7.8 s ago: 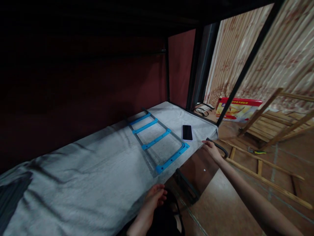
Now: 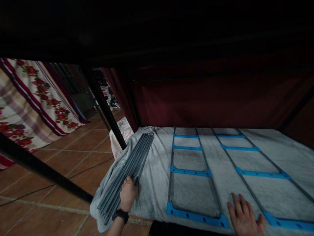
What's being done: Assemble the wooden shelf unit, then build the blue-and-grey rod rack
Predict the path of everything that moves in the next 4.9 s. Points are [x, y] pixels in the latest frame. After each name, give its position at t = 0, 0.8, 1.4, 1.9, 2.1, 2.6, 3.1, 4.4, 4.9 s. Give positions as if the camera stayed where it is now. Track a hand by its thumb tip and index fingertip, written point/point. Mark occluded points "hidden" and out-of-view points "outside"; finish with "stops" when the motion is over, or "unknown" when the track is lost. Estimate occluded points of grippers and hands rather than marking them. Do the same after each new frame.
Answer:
grey metal rod: [137, 167] [175, 161] [221, 157] [246, 112] [231, 103] [222, 100] [214, 98] [200, 97] [200, 107]
left hand: [130, 185]/[131, 181] [164, 184]/[163, 188] [174, 168]/[174, 165] [165, 170]/[164, 162] stops
right hand: [232, 215]/[228, 202] [234, 204]/[233, 194] [215, 159]/[218, 167] [226, 129]/[226, 136] [214, 127]/[215, 133] unknown

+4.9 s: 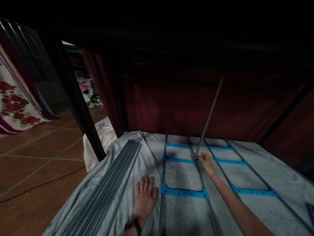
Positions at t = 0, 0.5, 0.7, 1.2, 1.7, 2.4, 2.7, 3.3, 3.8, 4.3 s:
blue-and-grey ladder-shaped side frame: [184, 193] [184, 193] [183, 191] [174, 201] [175, 202] [176, 201] [174, 200] [173, 194] stops
grey metal rod: [209, 118] [208, 125] stops
grey metal rod: hidden hidden hidden hidden hidden hidden [118, 184] [186, 190] outside [288, 166]
left hand: [155, 190]/[153, 179] [154, 189]/[154, 181] [164, 200]/[161, 189] [147, 219]/[148, 202] [147, 215]/[149, 202] [113, 202]/[117, 196] [113, 197]/[114, 193] unknown
right hand: [200, 157]/[201, 156] [211, 207]/[209, 200] [211, 207]/[206, 198] [202, 220]/[199, 212] [202, 220]/[201, 213] [207, 221]/[204, 215] [207, 220]/[204, 215] [203, 221]/[196, 211] [280, 208]/[268, 210] [238, 183]/[241, 198]

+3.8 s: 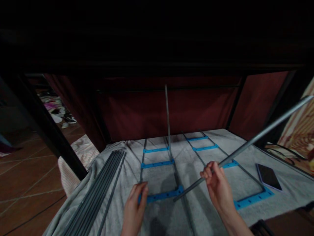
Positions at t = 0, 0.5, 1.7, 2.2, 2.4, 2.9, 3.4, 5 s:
grey metal rod: [235, 153] [220, 138] [185, 109] [181, 105] [177, 106] [168, 108] [169, 107] [167, 121]
left hand: [147, 192]/[149, 186] [133, 182]/[134, 178] [135, 191]/[141, 179] [135, 191]/[141, 179] [135, 191]/[142, 179] [135, 191]/[142, 179] [135, 193]/[142, 179] [135, 187]/[140, 183]
right hand: [212, 167]/[209, 171] [198, 161]/[202, 171] [171, 130]/[173, 135] [169, 130]/[169, 135] unknown

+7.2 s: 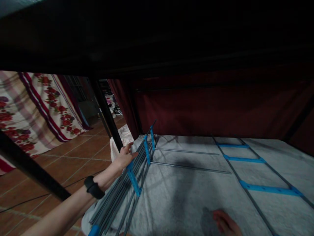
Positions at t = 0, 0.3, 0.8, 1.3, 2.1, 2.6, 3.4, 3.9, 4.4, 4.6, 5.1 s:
blue-and-grey ladder-shaped side frame: [133, 180] [144, 150] stops
blue-and-grey ladder-shaped side frame: [270, 189] [270, 189] [270, 189] [270, 189] [262, 187] [264, 188] [292, 208] [293, 219] [287, 224] [286, 226] [292, 233]
grey metal rod: [190, 167] [190, 167] [190, 167] [190, 167] [191, 162] [190, 162] [187, 162] [185, 167] stops
left hand: [139, 153]/[135, 144] [169, 150]/[167, 138] [190, 172]/[185, 167] [178, 189]/[177, 185] [184, 168]/[187, 163] [183, 166]/[188, 164] [182, 165]/[188, 163] [182, 169]/[188, 169] [179, 172]/[187, 170] stops
right hand: [219, 218]/[213, 216] [241, 211]/[237, 203] [262, 213]/[259, 206] [258, 213]/[253, 204] [298, 204]/[298, 198] [313, 205]/[305, 198] outside outside/[309, 200] outside outside/[313, 218] outside

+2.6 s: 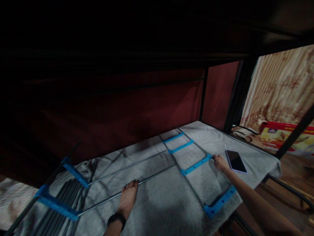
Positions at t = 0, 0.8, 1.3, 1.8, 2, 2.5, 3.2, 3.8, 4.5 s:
blue-and-grey ladder-shaped side frame: [197, 165] [207, 181] [207, 199] [205, 204] [204, 208] [207, 210] [207, 207] [212, 209] [217, 211]
grey metal rod: [132, 187] [126, 190] [124, 200] [122, 202] [123, 202] [125, 201] [128, 198] stops
left hand: [131, 192]/[138, 182] [128, 191]/[137, 183] [128, 199]/[138, 190] [125, 204]/[137, 193] [124, 206]/[137, 193] [124, 206]/[136, 196] [152, 197]/[158, 186] [171, 186]/[178, 180] [172, 185]/[179, 178]
right hand: [217, 163]/[213, 160] [219, 170]/[215, 160] [222, 196]/[211, 172] [225, 204]/[216, 180] [224, 207]/[215, 186] [230, 212]/[223, 194] [215, 192]/[210, 185] unknown

